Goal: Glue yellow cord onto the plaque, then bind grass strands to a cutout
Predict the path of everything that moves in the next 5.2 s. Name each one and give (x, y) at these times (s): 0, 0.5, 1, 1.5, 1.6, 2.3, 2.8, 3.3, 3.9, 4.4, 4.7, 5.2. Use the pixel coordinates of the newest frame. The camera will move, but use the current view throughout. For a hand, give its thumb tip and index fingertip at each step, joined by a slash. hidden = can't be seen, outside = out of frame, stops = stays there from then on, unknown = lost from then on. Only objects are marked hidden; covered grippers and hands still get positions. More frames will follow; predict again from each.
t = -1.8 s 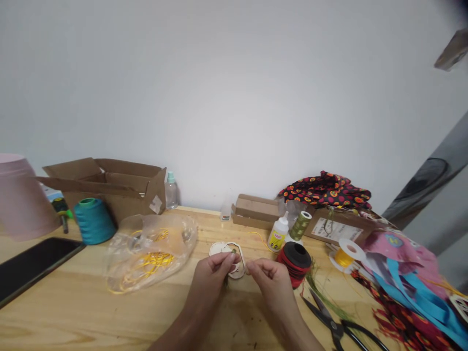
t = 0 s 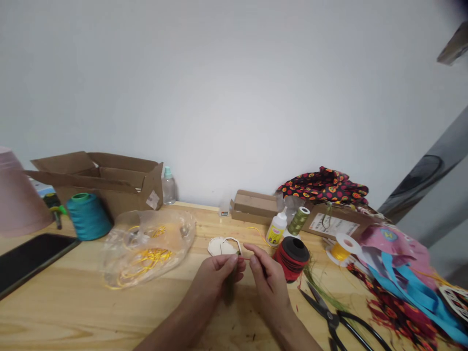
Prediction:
green grass-strand tassel: (228, 290) (227, 286) (230, 287) (232, 293) (232, 294) (234, 290) (230, 277) (242, 259) (245, 265) (247, 270) stops
left hand: (240, 255)/(245, 262) (240, 253)/(243, 261) (244, 257)/(248, 267) (248, 262)/(250, 276) (248, 264)/(250, 278) (247, 266)/(251, 280) (241, 256)/(244, 265) (248, 263)/(248, 278) (247, 269)/(258, 278) (247, 272)/(249, 288) (247, 271)/(253, 285) (246, 273)/(245, 292)
right hand: (252, 257)/(244, 246) (247, 260)/(241, 250) (247, 257)/(244, 262) (245, 260)/(242, 260) (245, 261)/(243, 260) (248, 259)/(244, 258) (249, 259)/(245, 260) (249, 256)/(242, 248) (242, 259)/(237, 263) (246, 256)/(243, 264) (249, 253)/(243, 262) (250, 252)/(251, 261)

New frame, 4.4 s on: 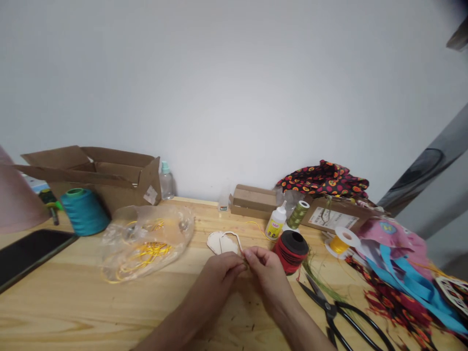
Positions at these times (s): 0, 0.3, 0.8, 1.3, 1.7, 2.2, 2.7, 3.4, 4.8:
green grass-strand tassel: (245, 263) (247, 263) (247, 262) (246, 267) (238, 289) (245, 269) (223, 291) (209, 282) (180, 302)
black scissors: (331, 311) (331, 311) (331, 311) (331, 311) (331, 311) (331, 311) (331, 311) (331, 311) (367, 340)
piece of red thread: (242, 253) (245, 252) (247, 253) (251, 254) (249, 257) (244, 241) (239, 238) (232, 244) (221, 258)
left hand: (245, 265)/(248, 281) (246, 264)/(252, 278) (244, 266)/(243, 285) (249, 267)/(250, 282) (248, 266)/(256, 281) (239, 243)/(244, 237) (247, 244)/(250, 250) (230, 238)/(234, 246) (218, 258)/(213, 274)
right hand: (244, 250)/(241, 258) (247, 247)/(242, 255) (249, 246)/(249, 255) (252, 244)/(255, 249) (250, 249)/(254, 251) (247, 240)/(251, 241) (234, 233)/(241, 235) (239, 245)/(236, 248) outside/(373, 323)

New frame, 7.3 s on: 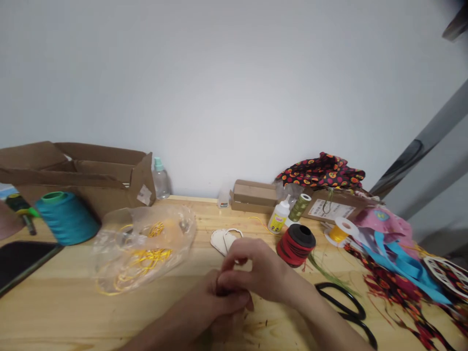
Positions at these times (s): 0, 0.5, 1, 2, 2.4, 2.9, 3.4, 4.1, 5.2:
green grass-strand tassel: hidden hidden (211, 319) (217, 315) (218, 317) hidden hidden hidden (222, 287)
piece of red thread: (218, 287) (239, 278) (243, 273) (238, 262) (240, 265) (240, 270) (239, 267) (239, 263) (237, 271)
left hand: (254, 295)/(249, 315) (253, 284)/(247, 309) (244, 268)/(235, 289) (240, 257)/(233, 279) (241, 257)/(237, 276) (243, 260)/(242, 274) (241, 258)/(245, 271) (240, 257)/(238, 277) (233, 247)/(235, 263)
right hand: (226, 274)/(227, 274) (241, 281)/(241, 281) (248, 275)/(244, 273) (238, 265)/(235, 269) (239, 266)/(239, 270) (244, 272)/(244, 273) (241, 272)/(241, 281) (241, 261)/(234, 263) (247, 279)/(245, 288)

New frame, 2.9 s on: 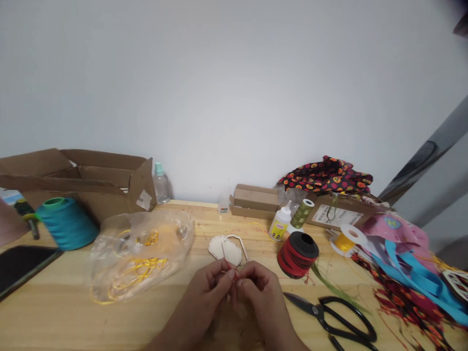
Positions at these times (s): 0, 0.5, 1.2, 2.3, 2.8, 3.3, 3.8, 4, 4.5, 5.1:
green grass-strand tassel: hidden hidden hidden (216, 300) (218, 288) (220, 290) (222, 288) (222, 288) (224, 286) (227, 280)
piece of red thread: (235, 282) (234, 278) (234, 274) (233, 283) (240, 275) (232, 275) (237, 277) (238, 277) (232, 277) (237, 270)
left hand: (239, 270)/(238, 285) (237, 269)/(241, 282) (236, 267)/(234, 289) (229, 256)/(231, 273) (227, 258)/(232, 271) (231, 260)/(233, 274) (235, 267)/(234, 285) (236, 271)/(232, 290) (233, 266)/(232, 281) (228, 257)/(233, 263)
right hand: (240, 284)/(239, 285) (237, 284)/(237, 293) (236, 272)/(229, 274) (242, 292)/(240, 302) (250, 280)/(250, 286) (237, 275)/(230, 273) (239, 280)/(240, 288) (241, 279)/(242, 288) (237, 281)/(234, 293) (243, 272)/(241, 279)

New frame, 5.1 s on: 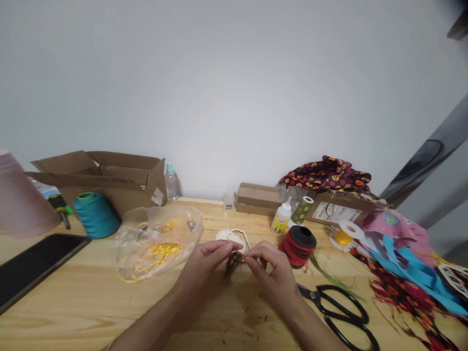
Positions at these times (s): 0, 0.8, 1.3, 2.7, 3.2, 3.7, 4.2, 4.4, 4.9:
green grass-strand tassel: (233, 263) (231, 275) (227, 296) (233, 282) (236, 278) stops
piece of red thread: (242, 255) (244, 261) (243, 282) (243, 265) (244, 262) (240, 259) (243, 260) stops
left hand: (234, 244)/(239, 249) (239, 253)/(238, 268) (248, 277)/(244, 296) (242, 267)/(241, 262) (239, 261)/(239, 261) (236, 256)/(237, 255) (239, 260)/(241, 260) (240, 261)/(242, 262) (239, 261)/(238, 260)
right hand: (247, 257)/(245, 263) (253, 261)/(250, 263) (249, 268)/(242, 273) (242, 275)/(239, 268) (245, 267)/(240, 271) (242, 278)/(237, 272) (247, 264)/(240, 268) (253, 261)/(248, 264) (251, 261)/(248, 263)

